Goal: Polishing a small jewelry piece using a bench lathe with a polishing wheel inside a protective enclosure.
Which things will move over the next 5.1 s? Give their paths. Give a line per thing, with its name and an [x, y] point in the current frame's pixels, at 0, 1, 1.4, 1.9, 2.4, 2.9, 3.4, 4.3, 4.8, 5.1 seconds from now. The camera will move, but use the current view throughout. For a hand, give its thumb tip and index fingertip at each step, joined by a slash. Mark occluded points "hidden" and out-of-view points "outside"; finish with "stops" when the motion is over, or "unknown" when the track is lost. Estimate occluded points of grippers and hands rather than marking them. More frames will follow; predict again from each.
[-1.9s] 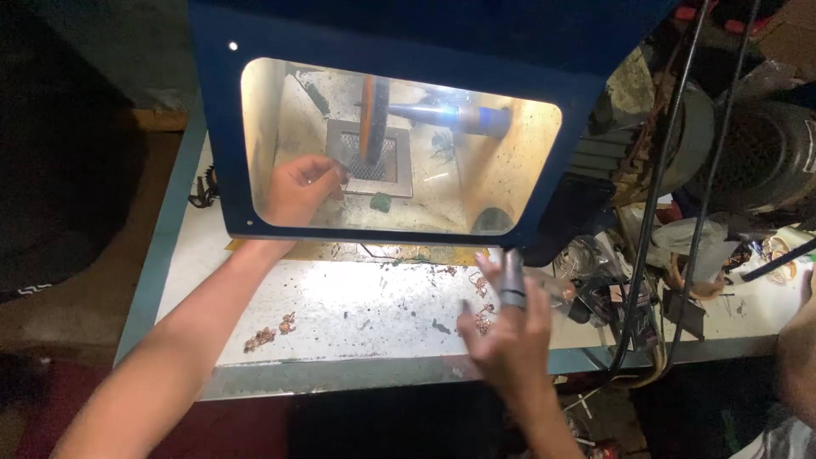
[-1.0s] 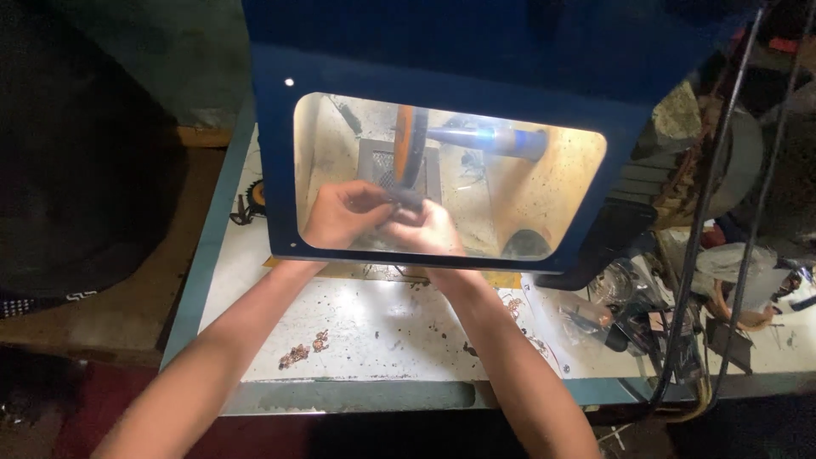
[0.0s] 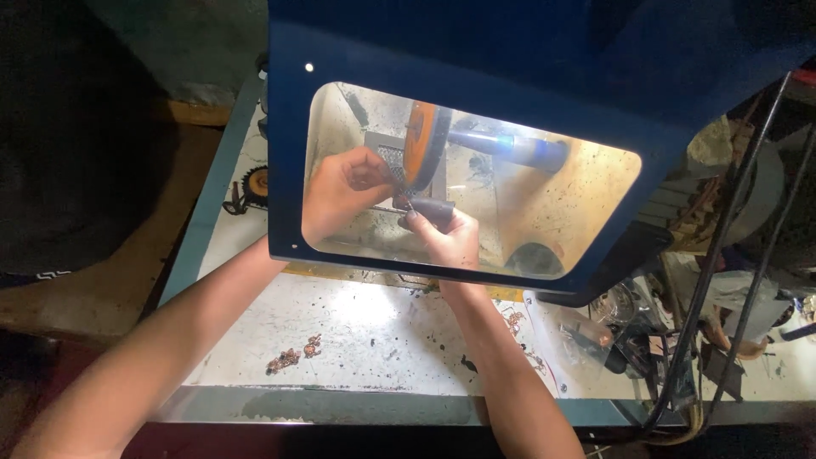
left hand: [399, 189]/[394, 173] [396, 189]/[411, 182] [405, 190]/[416, 177] [403, 187]/[418, 180] [402, 186]/[418, 179] [403, 186]/[418, 179] [403, 184]/[417, 179] [407, 188]/[419, 186] [398, 199]/[397, 190] [395, 198]/[396, 190]
right hand: [404, 211]/[407, 204] [402, 204]/[407, 194] [404, 194]/[408, 187] [404, 198]/[409, 188] [402, 191]/[406, 187] [413, 193]/[409, 192] [403, 198]/[405, 190] [405, 191]/[404, 189] [403, 260]/[423, 250] [540, 345]/[578, 331]

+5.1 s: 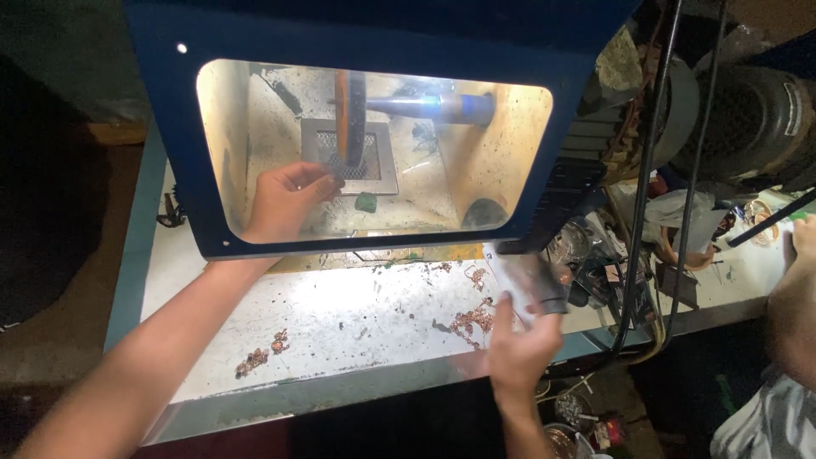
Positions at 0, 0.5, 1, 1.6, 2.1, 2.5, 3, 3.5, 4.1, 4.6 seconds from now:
left hand: [337, 180]/[337, 172] [337, 181]/[339, 168] [342, 191]/[347, 173] [335, 175]/[329, 162] [341, 176]/[335, 157] [341, 176]/[330, 156] [340, 178]/[333, 149] [341, 183]/[337, 161] [348, 185]/[350, 165] [344, 183]/[351, 166]
right hand: [502, 295]/[534, 275] [514, 259]/[547, 219] [392, 307]/[411, 294] [336, 200]/[342, 186] [348, 184]/[351, 172] [344, 179]/[348, 171] [340, 180]/[343, 172] [330, 175]/[334, 168] [341, 177]/[342, 172] [343, 180]/[343, 172]

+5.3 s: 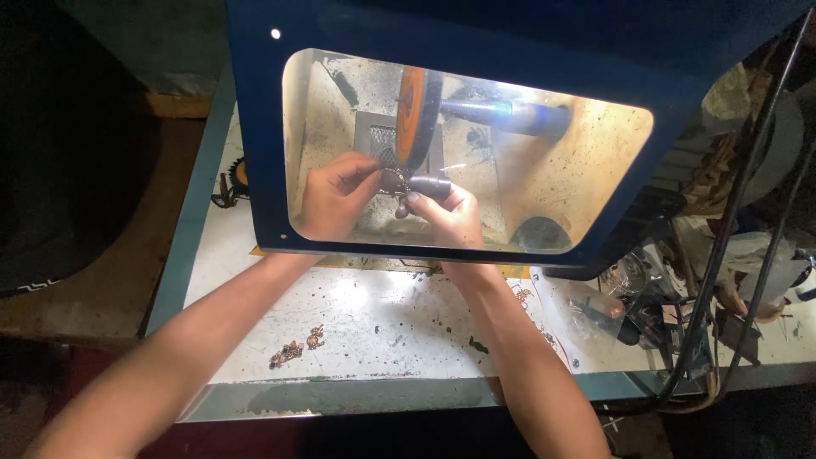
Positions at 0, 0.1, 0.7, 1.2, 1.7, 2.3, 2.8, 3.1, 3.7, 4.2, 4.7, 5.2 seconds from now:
left hand: [384, 171]/[390, 164] [386, 171]/[391, 164] [382, 168]/[390, 167] [392, 179]/[405, 169] [391, 181]/[402, 164] [399, 181]/[405, 168] stops
right hand: [401, 192]/[401, 185] [395, 193]/[399, 186] [400, 190]/[401, 185] [398, 185]/[401, 178] [394, 180]/[396, 171] [398, 175]/[397, 171] [397, 176]/[399, 170] [397, 179]/[399, 171] [396, 172]/[394, 172] [391, 175]/[391, 171] stops

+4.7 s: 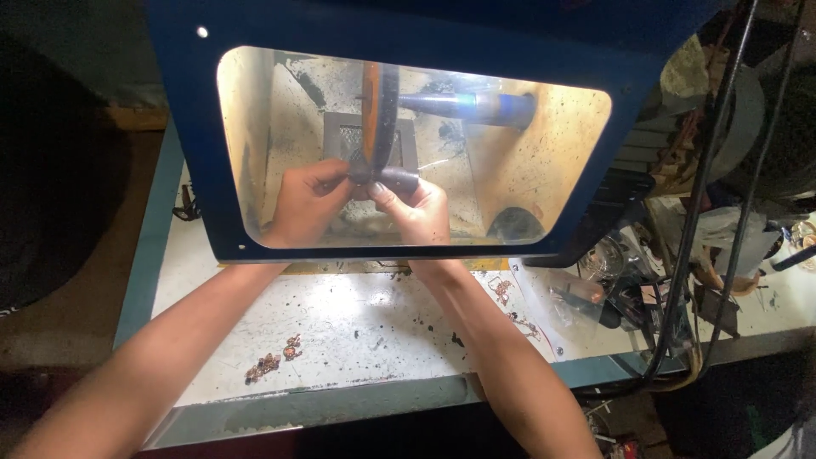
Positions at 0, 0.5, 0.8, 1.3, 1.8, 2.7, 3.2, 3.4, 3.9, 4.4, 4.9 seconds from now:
left hand: [364, 178]/[375, 169] [364, 177]/[374, 166] [365, 177]/[374, 168] [368, 206]/[371, 173] [355, 186]/[356, 174] [351, 173]/[337, 177] [365, 188]/[359, 181] [372, 191]/[371, 180] [373, 181]/[373, 165] [373, 180]/[370, 159] [371, 180]/[368, 157]
right hand: [351, 182]/[352, 168] [351, 180]/[352, 170] [355, 179]/[354, 169] [367, 203]/[367, 191] [362, 207]/[364, 187] [349, 204]/[362, 185] [349, 206]/[353, 193] [362, 190]/[366, 178] [360, 176]/[365, 169] stops

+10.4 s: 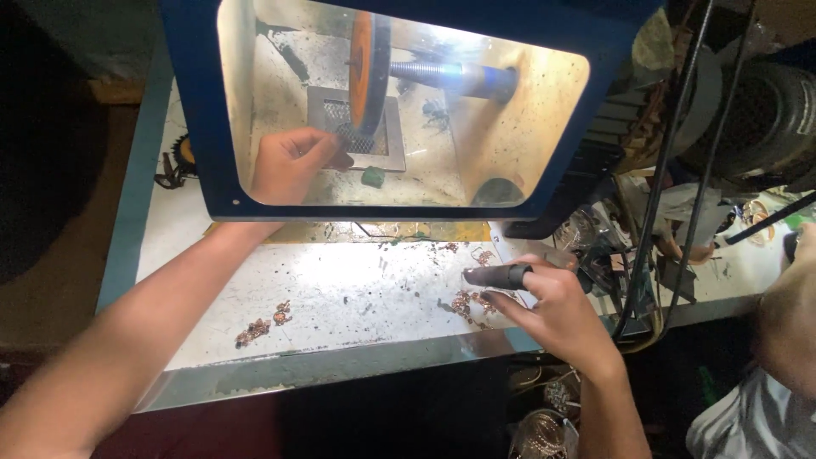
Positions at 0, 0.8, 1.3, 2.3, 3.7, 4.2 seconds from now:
small copper jewelry piece: [281, 312] [281, 312] [281, 312] [281, 312] [358, 166] [360, 163]
left hand: [340, 138]/[350, 140] [334, 131]/[349, 153] [332, 130]/[350, 154] [329, 130]/[349, 153] [362, 158]/[375, 171] [364, 170]/[365, 167]
right hand: [485, 298]/[480, 283] [546, 231]/[561, 237] [537, 233]/[595, 195] [534, 260]/[572, 221] [373, 186]/[391, 139] [358, 156]/[382, 131]

